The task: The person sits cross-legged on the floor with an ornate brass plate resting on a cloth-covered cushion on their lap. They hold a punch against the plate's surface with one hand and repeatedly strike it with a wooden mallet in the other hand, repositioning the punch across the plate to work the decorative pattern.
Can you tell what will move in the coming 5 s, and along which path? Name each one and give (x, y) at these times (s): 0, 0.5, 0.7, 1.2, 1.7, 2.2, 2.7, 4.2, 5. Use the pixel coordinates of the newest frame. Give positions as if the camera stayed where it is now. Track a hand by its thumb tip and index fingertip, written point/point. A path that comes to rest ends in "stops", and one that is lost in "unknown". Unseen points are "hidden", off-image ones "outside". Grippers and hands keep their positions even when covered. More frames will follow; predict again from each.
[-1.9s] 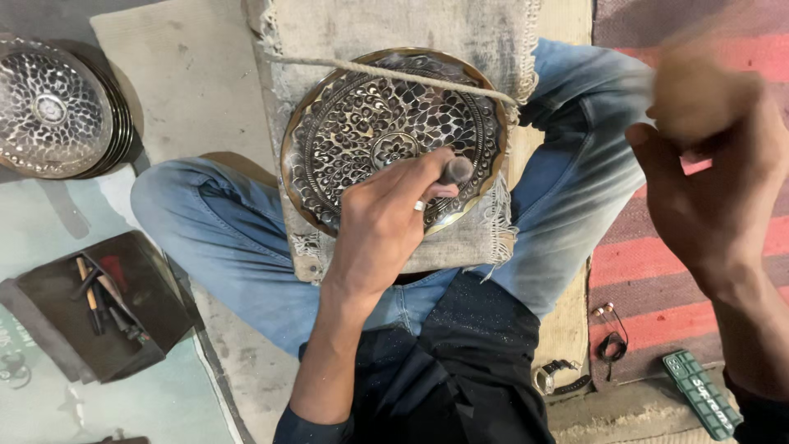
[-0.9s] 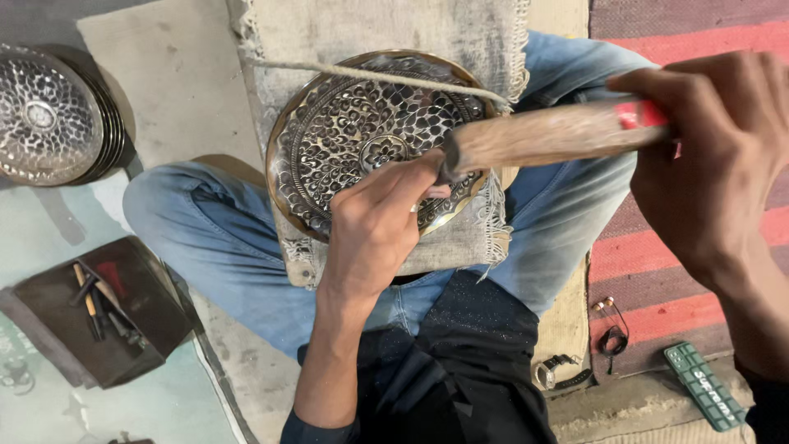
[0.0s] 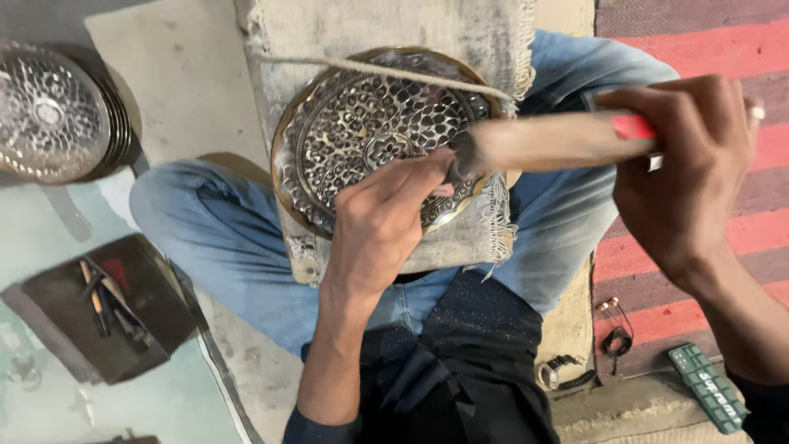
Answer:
wooden mallet with red tape: (592, 138) (584, 140) (585, 139) (687, 83) (634, 90) (580, 94) (575, 71) (572, 90) (556, 110)
steel punch: (454, 171) (455, 174) (455, 172) (426, 172) (432, 172) (413, 178) (415, 168) (417, 166) (421, 171)
left hand: (421, 179)/(448, 147) (424, 184)/(450, 156) (417, 188)/(448, 155) (425, 173)/(434, 157) (403, 198)/(421, 155) (406, 200)/(411, 157) (405, 190)/(410, 153) (403, 200)/(408, 151) (403, 198)/(416, 151)
right hand: (620, 134)/(616, 127) (619, 137)/(625, 123) (631, 141)/(630, 128) (615, 137)/(658, 97) (698, 104)/(724, 56) (666, 71)/(660, 42) (644, 40)/outside (626, 80)/(641, 35) (656, 102)/(637, 72)

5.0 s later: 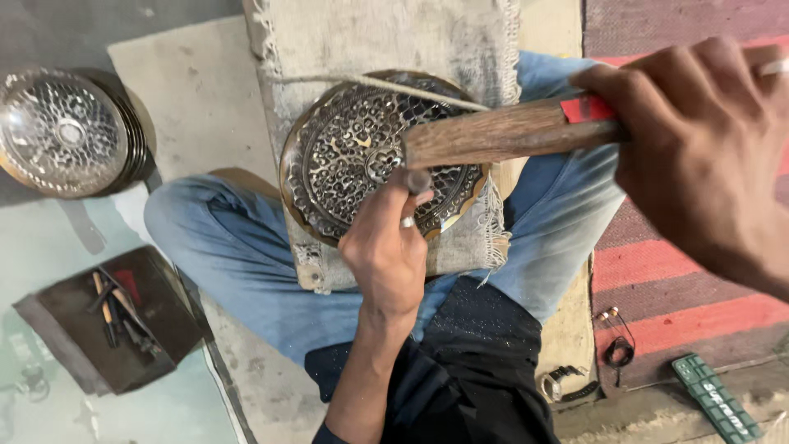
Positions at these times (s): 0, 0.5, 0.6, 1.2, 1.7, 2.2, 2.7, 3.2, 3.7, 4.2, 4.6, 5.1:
wooden mallet with red tape: (542, 126) (605, 57) (579, 76) (545, 100) (529, 94) (516, 107) (537, 77) (532, 99) (514, 119) (634, 27) (582, 62) (501, 112)
steel punch: (418, 183) (391, 199) (392, 196) (386, 193) (399, 191) (399, 190) (398, 183) (401, 185) (403, 191) (365, 211) (373, 204) (377, 201)
left hand: (401, 209)/(413, 164) (397, 198)/(398, 182) (395, 208)/(399, 182) (398, 194)/(400, 178) (396, 195)/(398, 173) (396, 205)/(400, 172) (393, 209)/(399, 174) (397, 214)/(398, 172) (401, 215)/(398, 172) (380, 200)/(375, 188) (389, 191)/(376, 178) (388, 201)/(381, 185)
right hand: (634, 117)/(613, 91) (612, 100)/(618, 56) (605, 95)/(604, 48) (644, 76)/(599, 34) (613, 64)/(582, 30) (603, 56)/(584, 25) (617, 75)/(576, 38) (618, 80)/(584, 46) (612, 92)/(574, 52) (621, 80)/(633, 50) (619, 87)/(622, 45) (583, 83)/(550, 37)

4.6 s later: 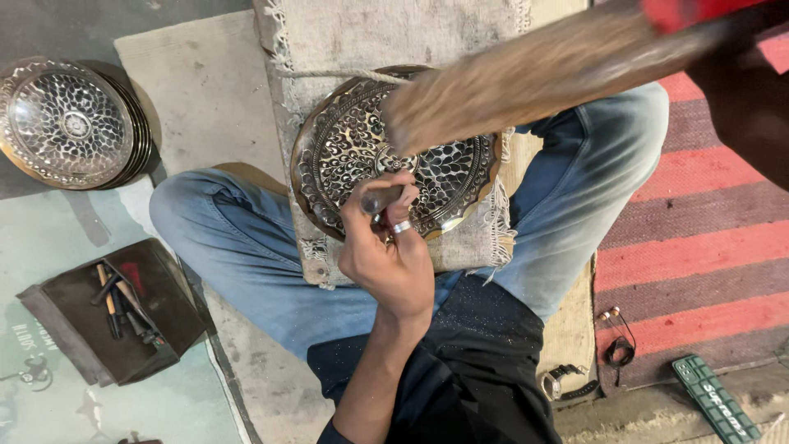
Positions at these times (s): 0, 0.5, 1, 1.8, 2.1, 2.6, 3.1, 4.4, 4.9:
wooden mallet with red tape: (592, 59) (511, 108) (521, 102) (504, 104) (498, 91) (499, 112) (502, 111) (645, 78) (704, 25)
steel punch: (381, 199) (384, 196) (387, 194) (387, 193) (387, 192) (391, 190) (395, 188) (426, 165) (417, 160)
left hand: (397, 186)/(384, 173) (395, 196)/(388, 180) (397, 191)/(391, 179) (396, 194)/(395, 173) (390, 197)/(393, 175) (396, 210)/(385, 174) (392, 209)/(395, 171) (406, 180)/(419, 145) (409, 168)/(416, 145)
right hand: (629, 84)/(633, 42) (594, 79)/(563, 33) (631, 84)/(580, 39) (609, 80)/(557, 29) (619, 69)/(556, 35) (604, 61)/(559, 23) (603, 66)/(566, 37) (643, 109)/(664, 73) (640, 79)/(636, 40)

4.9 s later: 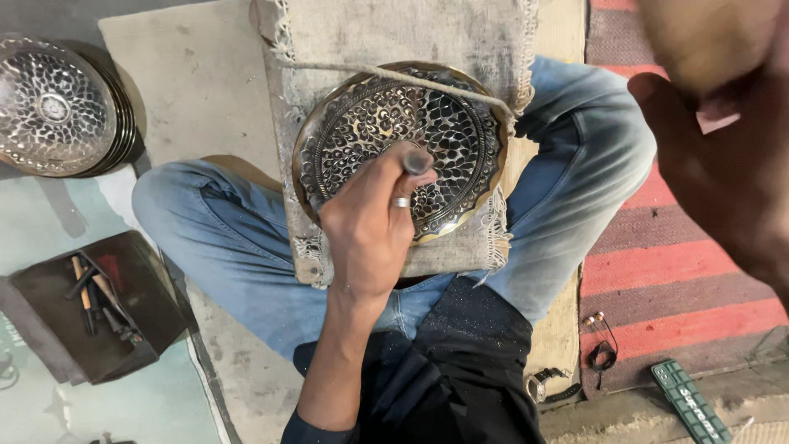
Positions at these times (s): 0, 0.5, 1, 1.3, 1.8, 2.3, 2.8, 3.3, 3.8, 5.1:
wooden mallet with red tape: (709, 39) (583, 95) (564, 91) (591, 73) (566, 99) (548, 110) (668, 63) (617, 48) (545, 100) (696, 138)
steel punch: (417, 162) (419, 165) (421, 168) (422, 165) (421, 166) (422, 171) (423, 164) (388, 173) (389, 182) (471, 178)
left hand: (408, 169)/(417, 146) (403, 184)/(413, 145) (409, 176)/(413, 143) (411, 170)/(415, 150) (408, 170)/(416, 153) (403, 170)/(414, 158) (397, 179)/(417, 150) (393, 175)/(391, 155) (393, 176)/(395, 164) (434, 177)/(463, 159)
right hand: (642, 90)/(641, 51) (649, 66)/(647, 23) (640, 69)/(617, 46) (641, 70)/(601, 44) (624, 82)/(605, 59) (605, 81)/(579, 62) (625, 96)/(603, 70) (651, 95)/(676, 67) (618, 106)/(639, 84) (608, 161)/(627, 131)

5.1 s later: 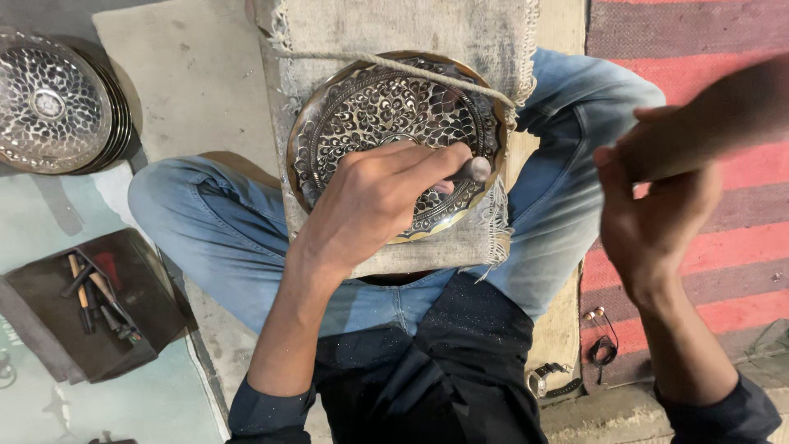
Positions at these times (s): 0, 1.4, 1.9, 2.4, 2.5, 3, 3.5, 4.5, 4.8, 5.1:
wooden mallet with red tape: (703, 127) (675, 103) (619, 137) (717, 77) (704, 55) (521, 104) (512, 111) (496, 104) (492, 138) (509, 94)
steel punch: (473, 170) (472, 171) (473, 172) (349, 196) (364, 199) (369, 204) (368, 206) (370, 202) (371, 205) (362, 204)
left hand: (435, 169)/(465, 150) (420, 168)/(458, 151) (420, 165)/(459, 148) (381, 203)/(360, 189) (380, 203)/(368, 189) (369, 221)/(371, 195) (368, 223)/(370, 191) (367, 220)/(371, 190) (368, 222)/(372, 194) (362, 224)/(365, 192)
right hand: (612, 153)/(632, 121) (612, 143)/(621, 124) (616, 143)/(606, 122) (642, 121)/(688, 56) (634, 115)/(674, 44) (596, 95)/(559, 42) (574, 106)/(535, 51) (566, 112)/(533, 67) (576, 121)/(539, 76) (568, 115)/(546, 53)

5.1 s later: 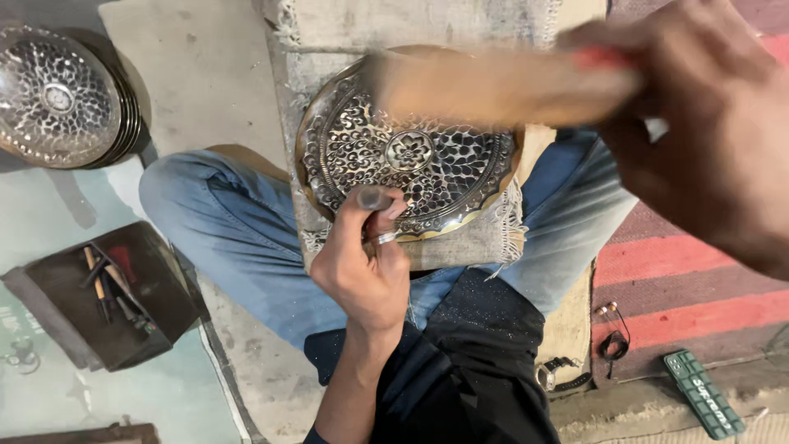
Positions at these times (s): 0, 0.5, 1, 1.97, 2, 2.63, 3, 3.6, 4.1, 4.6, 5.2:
wooden mallet with red tape: (530, 86) (578, 30) (531, 103) (473, 120) (484, 134) (482, 130) (475, 141) (507, 112) (573, 80) (493, 110) (462, 129)
steel punch: (374, 200) (356, 219) (381, 208) (380, 207) (384, 212) (381, 209) (382, 210) (371, 218) (381, 205) (385, 208) (386, 209)
left hand: (373, 220)/(377, 188) (382, 212)/(365, 203) (391, 216)/(389, 198) (396, 210)/(385, 195) (396, 213)/(385, 195) (395, 213)/(389, 200) (400, 209)/(393, 200) (390, 212)/(381, 200) (407, 203)/(391, 196) stops
right hand: (592, 109)/(572, 42) (591, 89)/(612, 2) (605, 85)/(603, 41) (581, 92)/(528, 46) (584, 93)/(532, 47) (572, 93)/(528, 49) (576, 122)/(524, 75) (617, 82)/(588, 33) (627, 95)/(632, 28) (571, 65)/(524, 16) (584, 88)/(520, 45)

